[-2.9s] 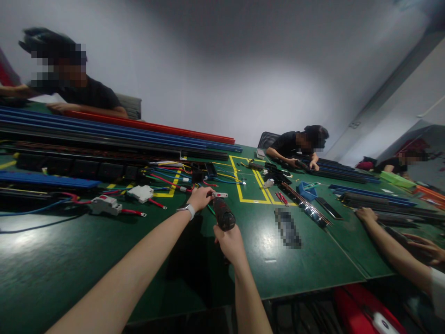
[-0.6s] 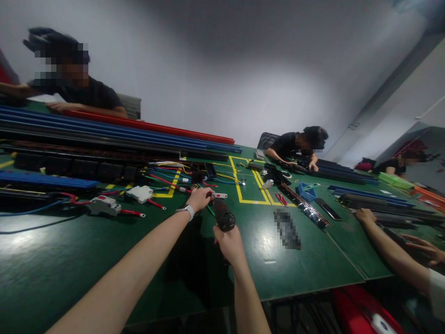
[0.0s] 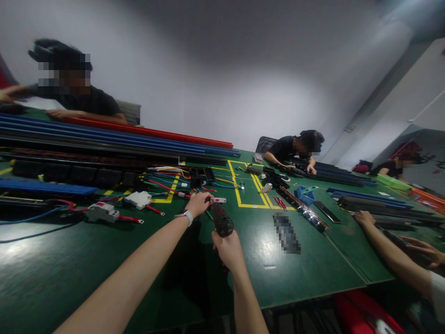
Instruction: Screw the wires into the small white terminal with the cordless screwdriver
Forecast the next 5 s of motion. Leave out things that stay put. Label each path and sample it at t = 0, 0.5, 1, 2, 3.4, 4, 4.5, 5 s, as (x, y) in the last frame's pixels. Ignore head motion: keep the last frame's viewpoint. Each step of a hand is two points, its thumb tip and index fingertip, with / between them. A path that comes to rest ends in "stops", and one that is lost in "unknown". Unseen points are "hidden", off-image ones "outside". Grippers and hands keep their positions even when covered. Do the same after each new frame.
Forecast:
black cordless screwdriver: (222, 221) (222, 221) (222, 221) (222, 222) (241, 211) (239, 204) stops
right hand: (216, 233)/(215, 236) (216, 233)/(215, 236) (216, 233)/(215, 236) (216, 233)/(215, 236) (242, 220)/(249, 216) (246, 210)/(249, 201) (281, 204)/(282, 205) (282, 197)/(283, 196)

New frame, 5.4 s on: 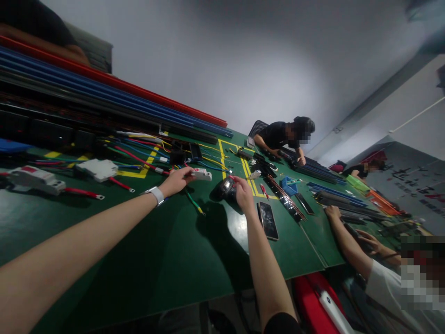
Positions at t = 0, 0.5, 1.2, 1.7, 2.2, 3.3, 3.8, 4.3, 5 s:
black cordless screwdriver: (223, 190) (223, 190) (223, 190) (223, 190) (227, 190) (240, 202) (235, 206) (230, 209) (227, 209)
short red wire: (232, 178) (219, 179) (216, 179) (216, 179) (217, 176) (216, 183) stops
right hand: (238, 181)/(233, 177) (221, 182)/(218, 177) (219, 181)/(214, 178) (217, 183)/(221, 173) (228, 198)/(236, 190) (225, 212)/(228, 204) unknown

